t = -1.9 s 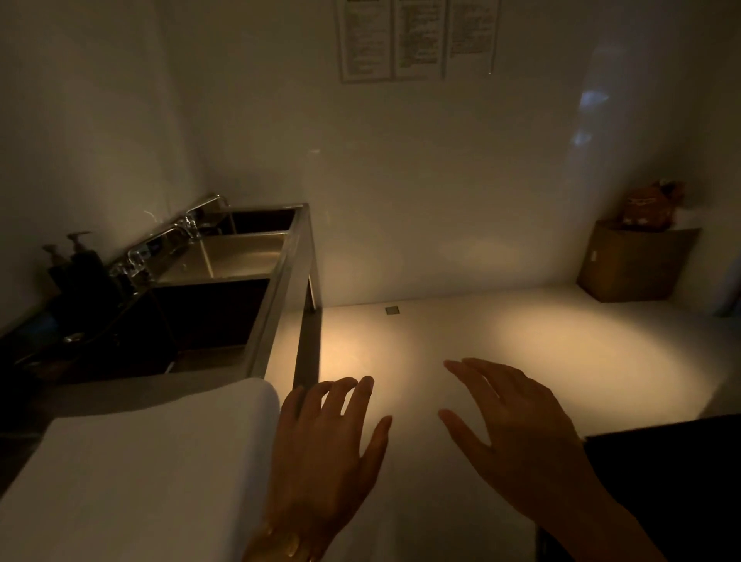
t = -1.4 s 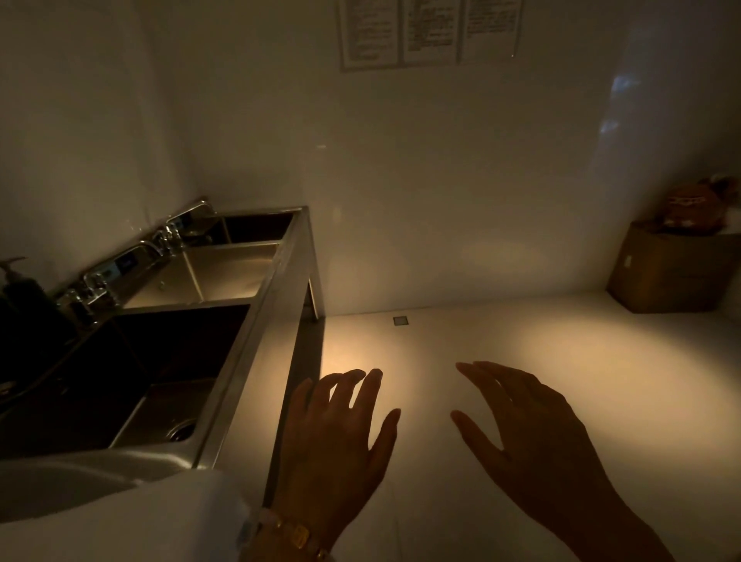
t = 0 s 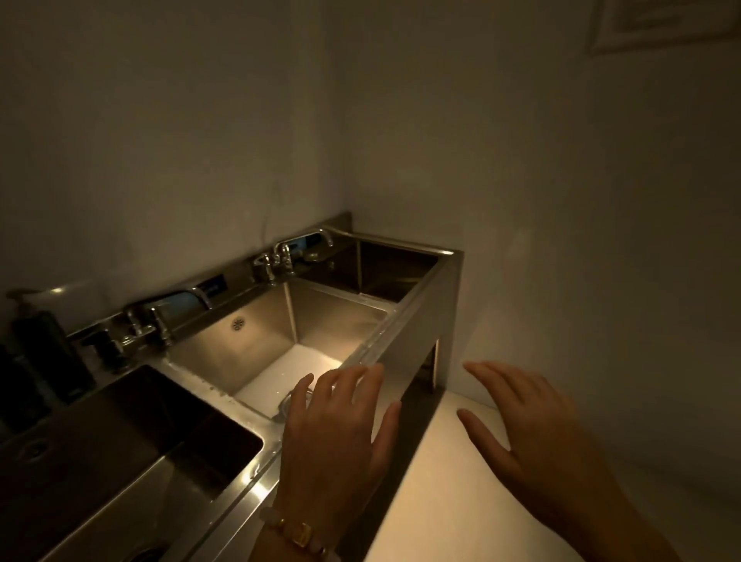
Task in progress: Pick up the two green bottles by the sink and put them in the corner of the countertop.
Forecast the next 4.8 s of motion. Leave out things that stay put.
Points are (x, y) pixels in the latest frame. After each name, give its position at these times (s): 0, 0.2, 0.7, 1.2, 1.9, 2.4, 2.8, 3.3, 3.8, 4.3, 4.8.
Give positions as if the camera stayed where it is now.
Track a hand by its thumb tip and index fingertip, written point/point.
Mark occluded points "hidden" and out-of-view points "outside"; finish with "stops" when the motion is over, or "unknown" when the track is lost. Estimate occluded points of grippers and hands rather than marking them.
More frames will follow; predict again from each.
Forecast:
green pump bottle: (14, 388) (14, 388) (14, 388) (14, 388) (14, 388) (14, 388) (14, 388) (14, 388) (14, 388) (6, 373) (5, 374)
green pump bottle: (53, 355) (53, 355) (53, 355) (53, 355) (53, 355) (53, 355) (53, 355) (53, 355) (59, 349) (58, 348) (64, 335)
left hand: (396, 404)/(381, 376) (356, 378)/(340, 360) (237, 333)/(225, 324) (114, 347)/(95, 346) (79, 353)/(52, 359) (69, 357)/(45, 366) (37, 364)/(19, 374) (5, 379)/outside outside (32, 375)/outside (34, 372)/outside
right hand: (458, 397)/(465, 369) (411, 369)/(415, 342) (268, 318)/(274, 301) (163, 323)/(164, 310) (130, 317)/(125, 311) (120, 326)/(111, 315) (90, 337)/(87, 327) (30, 344)/(46, 310) (37, 349)/(54, 327) (33, 350)/(49, 327) (40, 336)/(56, 310)

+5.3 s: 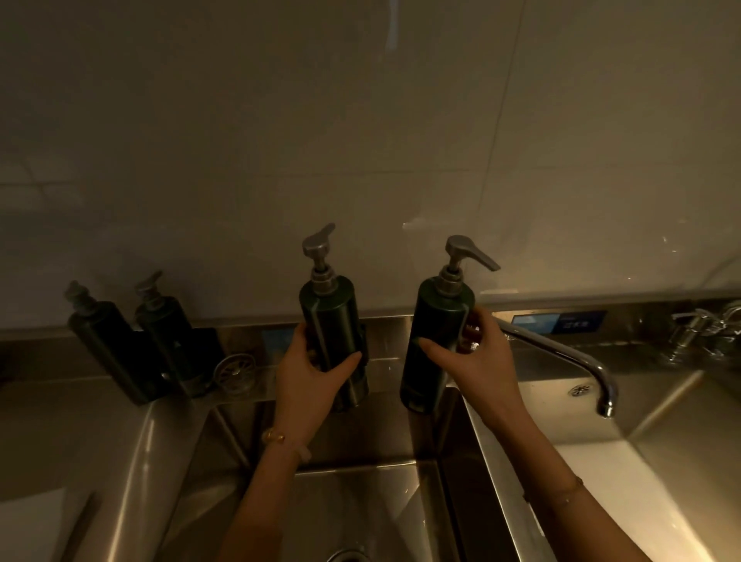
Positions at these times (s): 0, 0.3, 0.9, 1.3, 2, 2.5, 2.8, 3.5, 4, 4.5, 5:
green pump bottle: (335, 340) (336, 379) (312, 533) outside hidden hidden hidden hidden hidden hidden hidden
green pump bottle: (435, 343) (460, 385) (505, 502) outside hidden hidden hidden hidden hidden hidden hidden
left hand: (360, 357)/(330, 316) (365, 401)/(330, 349) (371, 561)/(289, 473) outside unknown
right hand: (420, 345)/(449, 301) (444, 388)/(473, 327) (486, 513)/(520, 413) outside/(416, 535) unknown

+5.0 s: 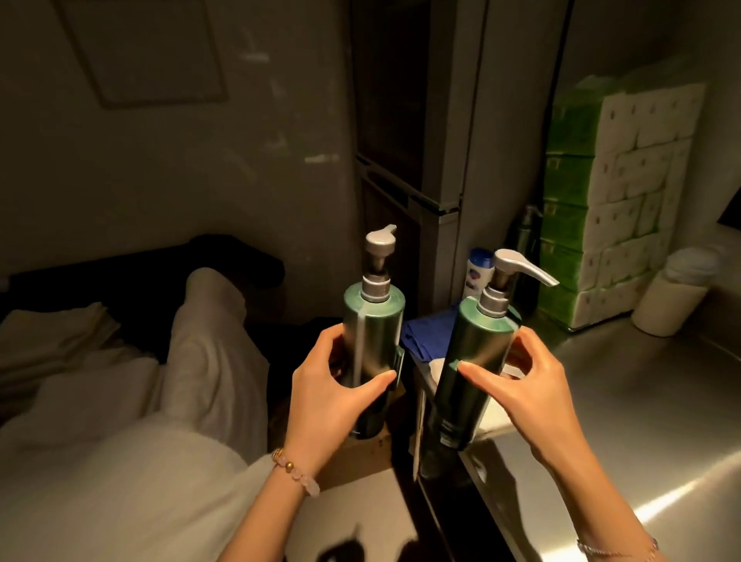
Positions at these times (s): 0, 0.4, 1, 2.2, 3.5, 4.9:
green pump bottle: (370, 358) (443, 292) (470, 266) (539, 269) (534, 275) (530, 259)
green pump bottle: (472, 371) (524, 305) (518, 259) (562, 256) (566, 260) (566, 267)
left hand: (398, 375)/(368, 328) (463, 311)/(444, 271) (480, 281)/(476, 253) (552, 280)/(532, 255) (542, 287)/(528, 263) (528, 262)/(527, 245)
right hand: (456, 365)/(482, 329) (512, 315)/(540, 290) (525, 284)/(562, 270) (561, 277)/(598, 270) (562, 280)/(601, 272) (587, 290)/(619, 279)

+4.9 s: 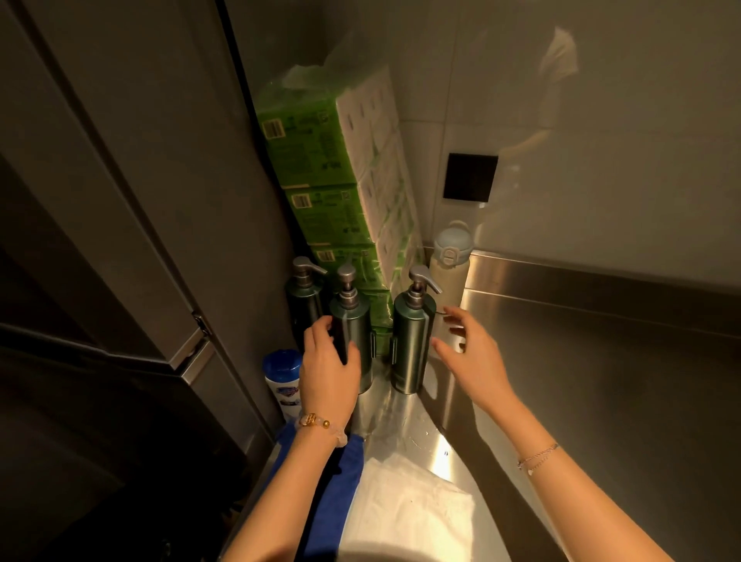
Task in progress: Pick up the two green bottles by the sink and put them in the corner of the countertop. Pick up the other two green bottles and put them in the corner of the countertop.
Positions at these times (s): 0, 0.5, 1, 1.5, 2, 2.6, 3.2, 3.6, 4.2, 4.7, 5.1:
left hand: (351, 340)/(332, 315) (401, 364)/(385, 338) (470, 402)/(450, 358) (686, 479)/(639, 410) unknown
right hand: (429, 338)/(442, 305) (478, 348)/(488, 312) (558, 414)/(571, 363) outside unknown

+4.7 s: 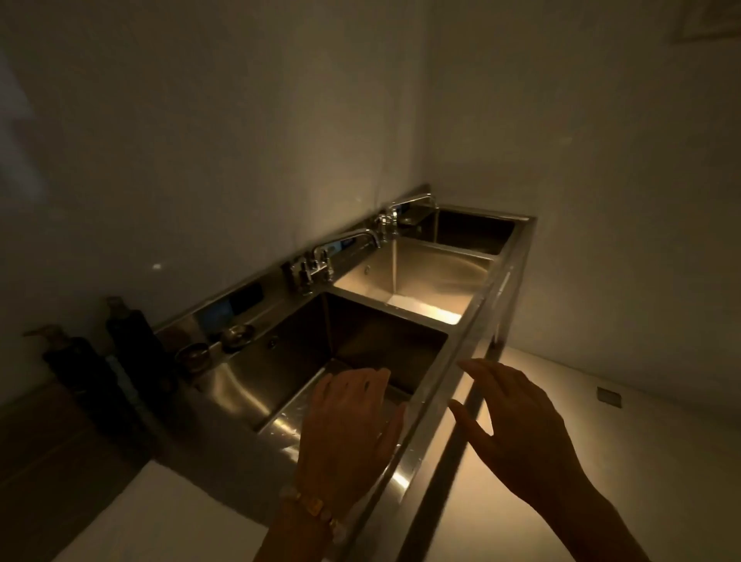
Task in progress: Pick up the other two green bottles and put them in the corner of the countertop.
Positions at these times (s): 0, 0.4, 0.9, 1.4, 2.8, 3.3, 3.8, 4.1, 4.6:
green pump bottle: (145, 355) (145, 355) (145, 355) (145, 355) (145, 355) (146, 345) (158, 345) (163, 343) (166, 334)
left hand: (407, 389)/(389, 382) (295, 369)/(274, 364) (250, 369)/(222, 379) (191, 383)/(163, 408) (93, 392)/(74, 390) (98, 394)/(74, 393) (120, 373)/(72, 375) (119, 373)/(74, 376) (121, 389)/(74, 390)
right hand: (450, 386)/(458, 367) (336, 353)/(337, 326) (285, 335)/(275, 318) (239, 359)/(228, 338) (129, 358)/(147, 319) (127, 355)/(141, 329) (141, 355)/(151, 328) (147, 349)/(158, 323) (151, 341)/(158, 313)

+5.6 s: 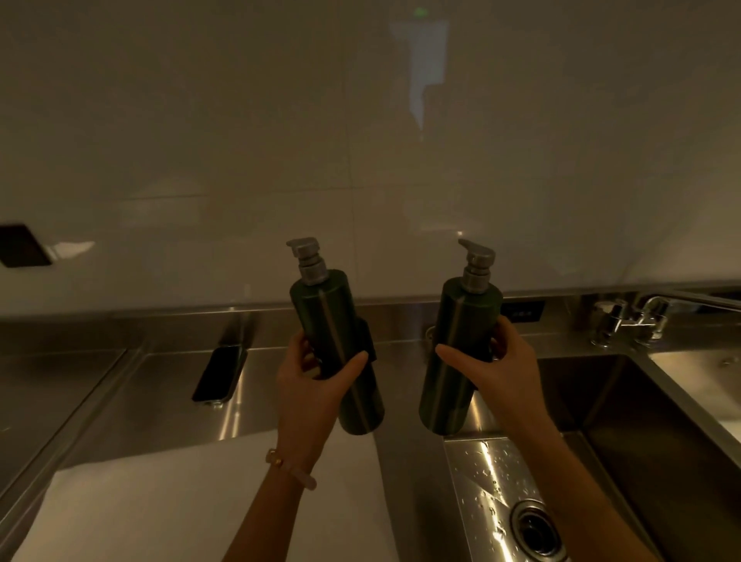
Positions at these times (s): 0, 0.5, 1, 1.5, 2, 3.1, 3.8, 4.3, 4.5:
green pump bottle: (338, 351) (343, 426) outside outside hidden hidden hidden hidden hidden
green pump bottle: (459, 355) (475, 405) (503, 482) outside hidden hidden hidden hidden hidden
left hand: (365, 357)/(331, 321) (371, 427)/(330, 389) (394, 543)/(317, 505) outside unknown
right hand: (439, 352)/(464, 316) (447, 402)/(482, 360) (470, 490)/(497, 423) outside/(340, 549) unknown

